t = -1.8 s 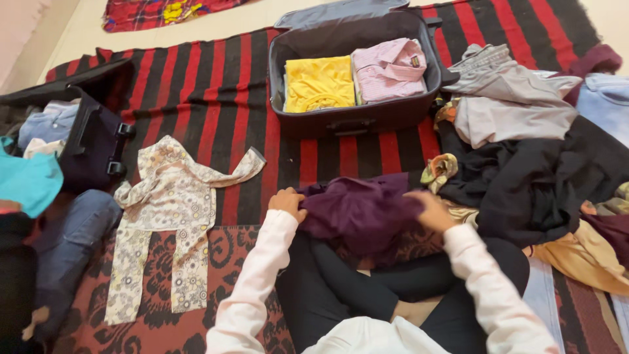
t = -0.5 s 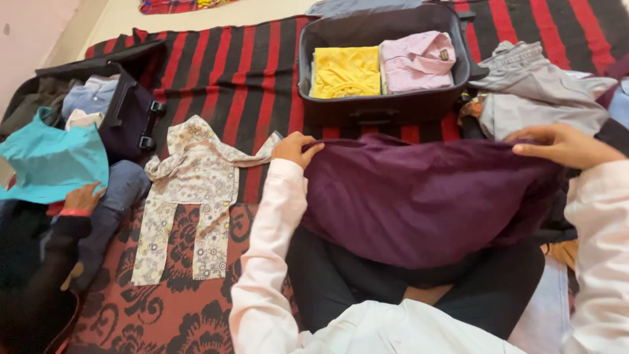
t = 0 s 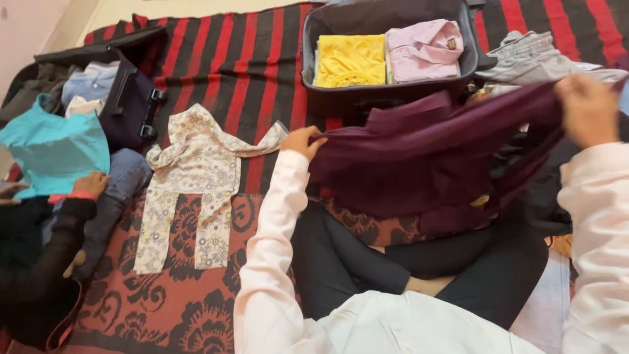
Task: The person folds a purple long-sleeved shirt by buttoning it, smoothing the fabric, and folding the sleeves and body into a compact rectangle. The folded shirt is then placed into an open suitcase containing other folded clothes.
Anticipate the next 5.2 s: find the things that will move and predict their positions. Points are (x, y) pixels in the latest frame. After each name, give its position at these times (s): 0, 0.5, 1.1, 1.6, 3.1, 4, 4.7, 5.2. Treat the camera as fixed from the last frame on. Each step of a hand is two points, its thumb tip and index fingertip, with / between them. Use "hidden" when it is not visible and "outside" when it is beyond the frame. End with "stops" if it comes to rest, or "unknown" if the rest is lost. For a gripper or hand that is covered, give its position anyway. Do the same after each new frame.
purple long-sleeved shirt: (428, 157) (393, 188) (381, 217) (416, 207) (406, 207) (413, 223) (411, 223) (404, 207)
left hand: (326, 139)/(316, 135) (309, 177)/(300, 174) (294, 160)/(296, 155) (316, 161)/(313, 156) (385, 291)/(363, 257) (338, 281)/(347, 280) (344, 282)/(321, 276) (328, 238)/(326, 226)
right hand: (558, 93)/(559, 99) (399, 217)/(416, 173) (456, 233)/(441, 209) (538, 169)/(535, 169) (465, 271)/(501, 257) (523, 300)/(528, 283) (538, 304)/(569, 300) (404, 286)/(390, 260)

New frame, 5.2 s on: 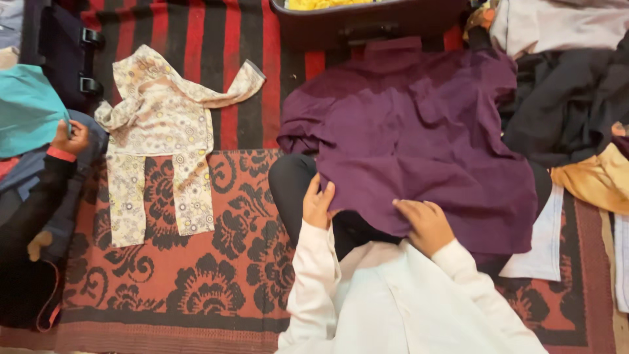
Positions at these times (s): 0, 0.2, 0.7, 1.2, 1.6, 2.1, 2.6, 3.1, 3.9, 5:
purple long-sleeved shirt: (418, 148) (410, 149) (411, 138) (415, 143) (419, 146) (411, 172) (420, 164) (424, 166) (432, 165) (396, 176)
left hand: (331, 187)/(327, 172) (321, 174)/(319, 165) (312, 167)/(305, 156) (310, 189)/(300, 172) (327, 234)/(317, 208) (295, 227)/(297, 221) (406, 227)/(399, 211) (419, 238)/(411, 234) (292, 246)/(296, 229) (329, 111)/(325, 106)
right hand: (414, 230)/(399, 205) (445, 199)/(429, 180) (419, 213)/(424, 193) (411, 217)/(411, 210) (389, 213)/(393, 207) (412, 278)/(395, 273) (444, 261)/(425, 253) (434, 243)/(434, 212) (570, 257)/(575, 237) (428, 81)/(432, 65)

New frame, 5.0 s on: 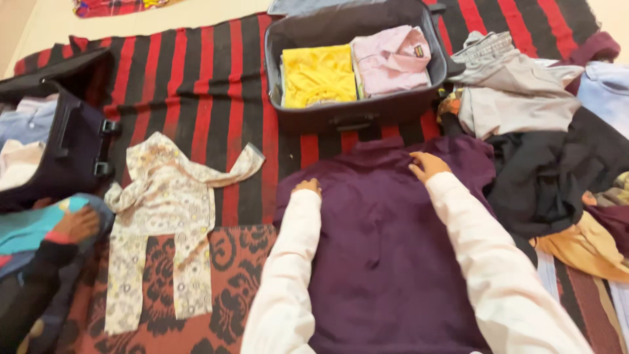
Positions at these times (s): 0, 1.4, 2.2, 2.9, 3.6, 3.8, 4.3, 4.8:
purple long-sleeved shirt: (385, 251) (376, 240) (389, 248) (391, 244) (393, 244) (399, 244) (396, 247) (404, 248)
left hand: (320, 188)/(316, 184) (341, 158)/(333, 156) (272, 221)/(263, 224) (308, 262)/(298, 260) (295, 249)/(274, 247) (286, 242)/(277, 242) (291, 243)/(280, 254) (282, 229)/(280, 226)
right hand: (407, 165)/(409, 151) (390, 153)/(408, 139) (359, 208)/(366, 189) (327, 228)/(334, 203) (327, 230)/(334, 203) (326, 230)/(332, 204) (327, 229)/(332, 205) (337, 221)/(336, 204)

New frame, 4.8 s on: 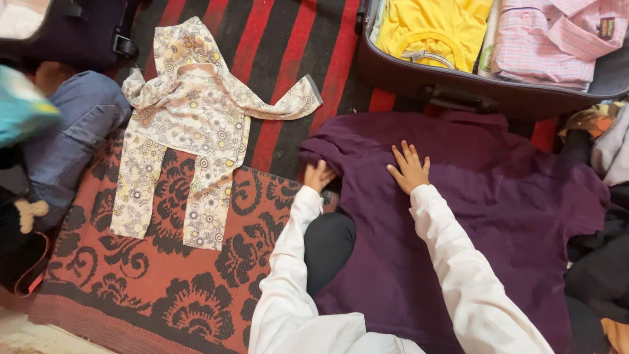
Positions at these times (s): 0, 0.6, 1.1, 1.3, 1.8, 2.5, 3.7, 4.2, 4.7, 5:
left hand: (323, 157)/(320, 150) (284, 136)/(283, 130) (281, 178)/(256, 168) (267, 161)/(251, 151) (264, 67)/(244, 62) (379, 200)/(381, 172) (396, 162)/(382, 116) (383, 159)/(378, 115) (380, 146)/(378, 108) (382, 143)/(386, 121)
right hand: (388, 167)/(394, 146) (386, 167)/(395, 141) (384, 168)/(394, 143) (384, 170)/(394, 145) (387, 172)/(398, 143) (553, 221)/(515, 197) outside (624, 200)/outside outside (609, 244)/(620, 243)

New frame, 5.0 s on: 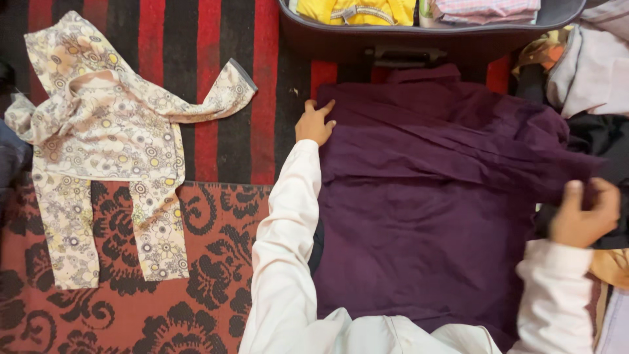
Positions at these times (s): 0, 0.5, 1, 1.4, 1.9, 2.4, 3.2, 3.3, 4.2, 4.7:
purple long-sleeved shirt: (425, 206) (441, 209) (442, 245) (437, 251) (435, 255) (447, 268) (431, 219) (432, 221) (430, 225) (432, 248)
left hand: (335, 125)/(334, 100) (338, 116)/(331, 90) (354, 208)/(337, 184) (318, 305)/(290, 294) (319, 322)/(317, 308) (366, 310)/(362, 288) (372, 308)/(366, 275) (375, 311)/(370, 280) outside/(436, 323) outside/(374, 334)
right hand: (572, 192)/(582, 189) (378, 320)/(370, 310) (365, 304)/(350, 281) (370, 316)/(358, 293) (346, 341)/(335, 322) outside/(335, 348) (525, 320)/(520, 311) (534, 330)/(517, 315) (476, 333)/(459, 316) outside

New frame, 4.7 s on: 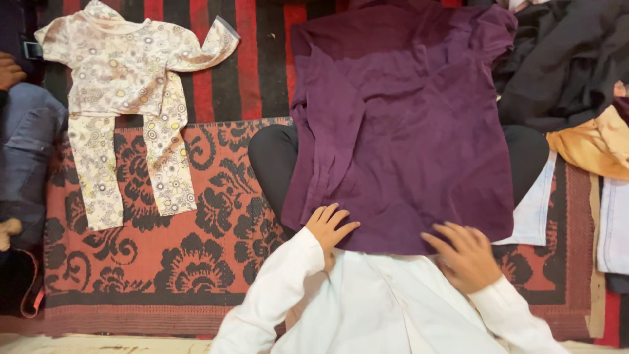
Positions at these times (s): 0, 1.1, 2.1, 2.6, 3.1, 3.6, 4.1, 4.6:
purple long-sleeved shirt: (401, 133) (391, 128) (394, 121) (388, 130) (383, 133) (392, 132) (393, 120) (389, 116)
left hand: (329, 256)/(358, 221) (345, 249)/(354, 217) (363, 120)/(358, 97) (362, 91)/(359, 59) (370, 83)/(362, 49) (369, 84)/(359, 50) (372, 78)/(361, 44) (373, 75)/(361, 40)
right hand: (436, 259)/(430, 239) (442, 252)/(413, 224) (499, 64)/(500, 51) (466, 53)/(476, 46) (444, 73)/(454, 60) (597, 12)/(593, 16) (581, 26)/outside outside

